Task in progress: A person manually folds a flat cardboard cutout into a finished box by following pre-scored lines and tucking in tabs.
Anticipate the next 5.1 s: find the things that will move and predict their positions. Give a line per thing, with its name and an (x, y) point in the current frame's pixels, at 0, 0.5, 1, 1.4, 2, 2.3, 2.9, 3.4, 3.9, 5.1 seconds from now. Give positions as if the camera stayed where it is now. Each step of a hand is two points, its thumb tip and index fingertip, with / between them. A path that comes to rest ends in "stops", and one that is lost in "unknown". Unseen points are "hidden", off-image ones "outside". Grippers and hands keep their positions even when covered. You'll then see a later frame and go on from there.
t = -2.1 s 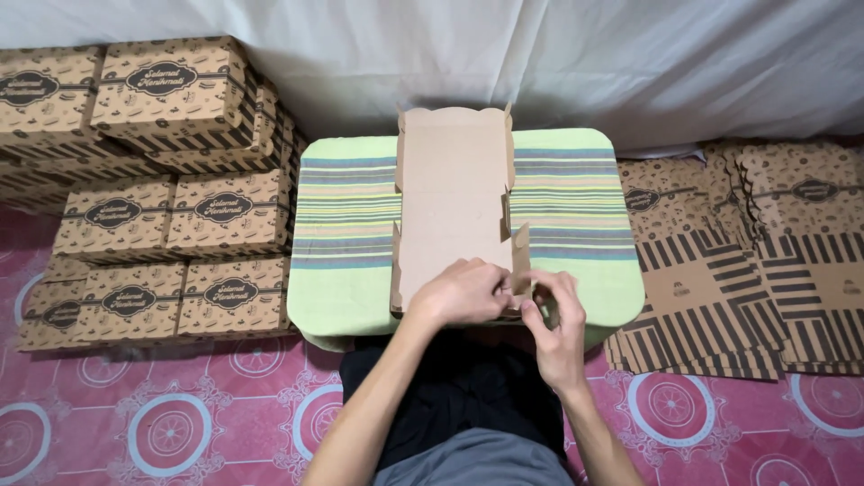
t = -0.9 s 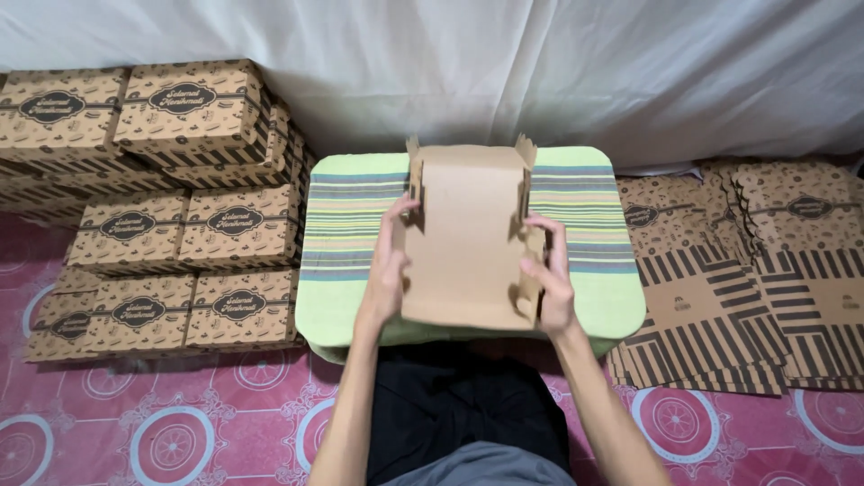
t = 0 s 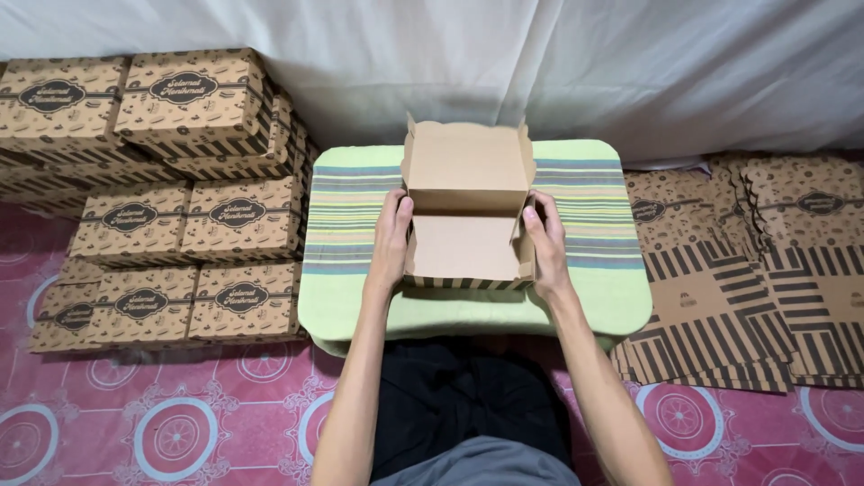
left hand: (406, 197)/(416, 196) (403, 199)/(419, 201) (409, 200)/(402, 185) (406, 205)/(407, 198) (396, 216)/(391, 200) (411, 219)/(395, 198) stops
right hand: (528, 207)/(521, 192) (540, 205)/(523, 191) (531, 210)/(528, 185) (433, 225)/(429, 214) (428, 228)/(402, 204) (430, 227)/(407, 216) (429, 229)/(412, 222) (428, 226)/(412, 220) (429, 227)/(411, 217) (431, 229)/(400, 198)

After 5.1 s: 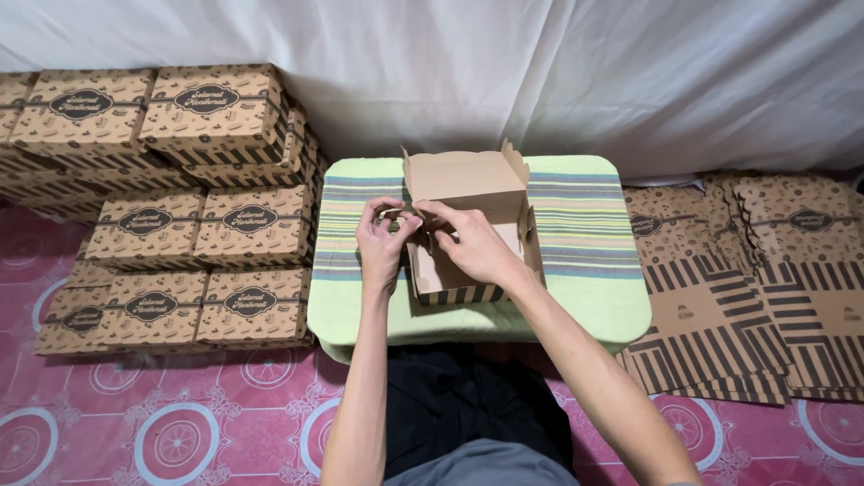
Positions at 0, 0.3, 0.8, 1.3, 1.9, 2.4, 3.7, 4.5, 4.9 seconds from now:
left hand: (422, 218)/(400, 201) (417, 217)/(398, 199) (417, 216)/(399, 199) (417, 218)/(402, 198) (414, 218)/(403, 199) (417, 218)/(404, 198) (427, 230)/(407, 183) stops
right hand: (441, 234)/(412, 202) (442, 233)/(414, 201) (439, 234)/(414, 206) (437, 236)/(410, 207) (438, 235)/(416, 207) (437, 240)/(414, 215) (423, 225)/(424, 232) (423, 235)/(438, 251) (528, 199)/(520, 185)

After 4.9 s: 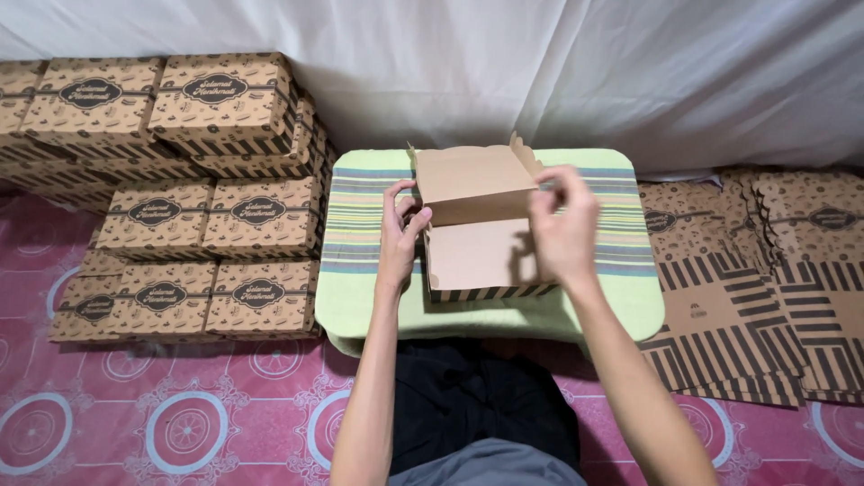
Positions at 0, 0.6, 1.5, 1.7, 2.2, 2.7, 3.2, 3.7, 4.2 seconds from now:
left hand: (428, 208)/(415, 184) (427, 208)/(416, 187) (536, 201)/(530, 204) (532, 206)/(526, 207) (531, 213)/(527, 214) stops
right hand: (539, 196)/(531, 181) (558, 213)/(557, 201) (558, 213)/(549, 209) (560, 213)/(552, 208) (564, 212)/(560, 203) (561, 216)/(555, 205) stops

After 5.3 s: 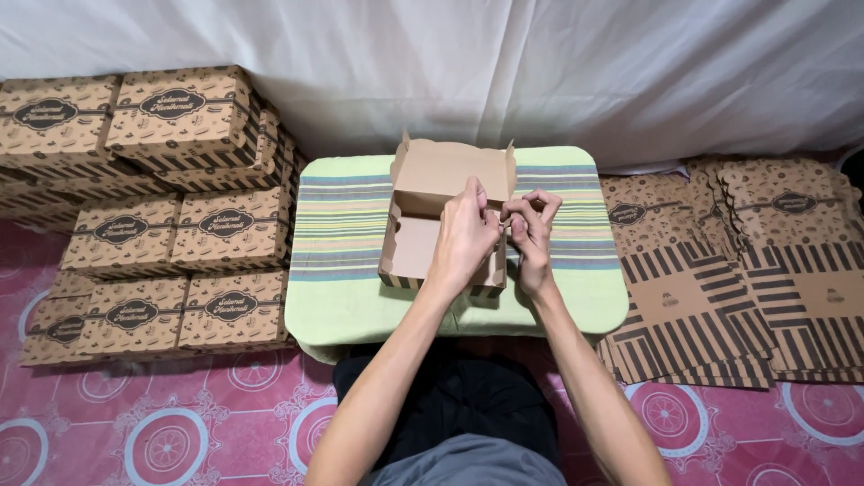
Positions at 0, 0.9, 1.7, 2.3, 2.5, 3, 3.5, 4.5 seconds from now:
brown cardboard box with striped sides: (448, 217) (452, 216) (454, 224) (434, 188) (458, 192) (459, 184) (458, 195) (452, 194)
left hand: (489, 213)/(483, 207) (466, 213)/(473, 204) (388, 232)/(406, 230) (404, 242)/(391, 224) (416, 241)/(418, 223) (425, 246)/(429, 224) (465, 245)/(463, 242) (368, 212)/(366, 211)
right hand: (515, 218)/(502, 221) (506, 226)/(501, 200) (513, 218)/(502, 222) (536, 226)/(528, 184) (514, 220)/(563, 178) (490, 278)/(520, 206) (497, 240)/(542, 194) (501, 227)/(507, 205)

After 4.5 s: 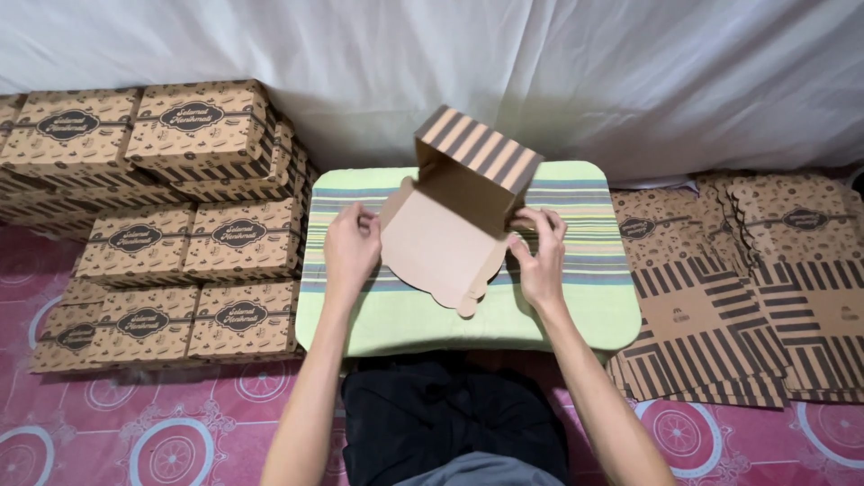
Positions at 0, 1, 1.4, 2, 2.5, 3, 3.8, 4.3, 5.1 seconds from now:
left hand: (376, 223)/(373, 221) (414, 275)/(407, 261) (399, 270)/(403, 253) (399, 259)/(412, 231) (437, 267)/(419, 227) (444, 265)/(419, 227) (440, 260)/(430, 228) (385, 259)/(413, 257) (400, 306)/(405, 265)
right hand: (508, 239)/(513, 217) (515, 255)/(497, 234) (522, 265)/(494, 237) (516, 266)/(489, 236) (505, 266)/(483, 244) (483, 281)/(484, 246) (481, 285)/(483, 247) (505, 302)/(496, 275) (515, 298)/(511, 279)

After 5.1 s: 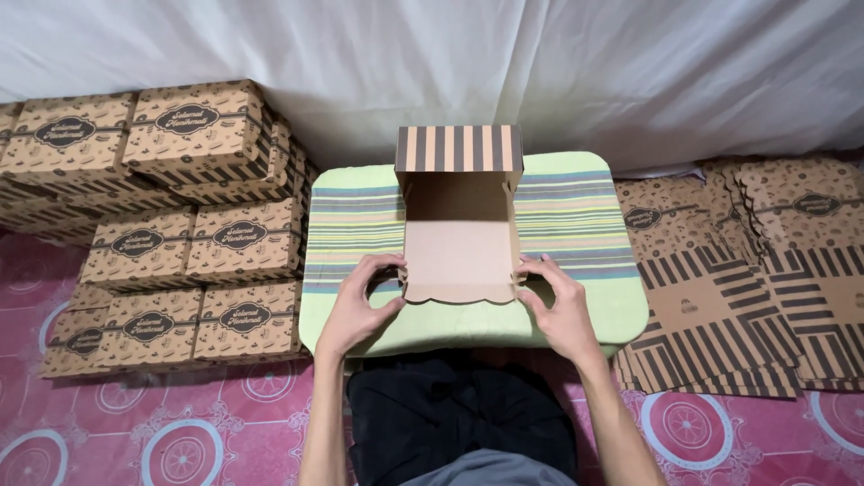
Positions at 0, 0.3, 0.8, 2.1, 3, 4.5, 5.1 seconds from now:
left hand: (404, 304)/(407, 263) (407, 297)/(404, 265) (411, 291)/(405, 275) (412, 286)/(404, 274) (414, 282)/(410, 277) (399, 269)/(401, 252) (404, 273)/(400, 245)
right hand: (519, 292)/(515, 274) (518, 300)/(515, 271) (515, 297)/(519, 257) (517, 293)/(525, 269) (515, 284)/(511, 274) (401, 282)/(401, 272) (405, 284)/(403, 275)

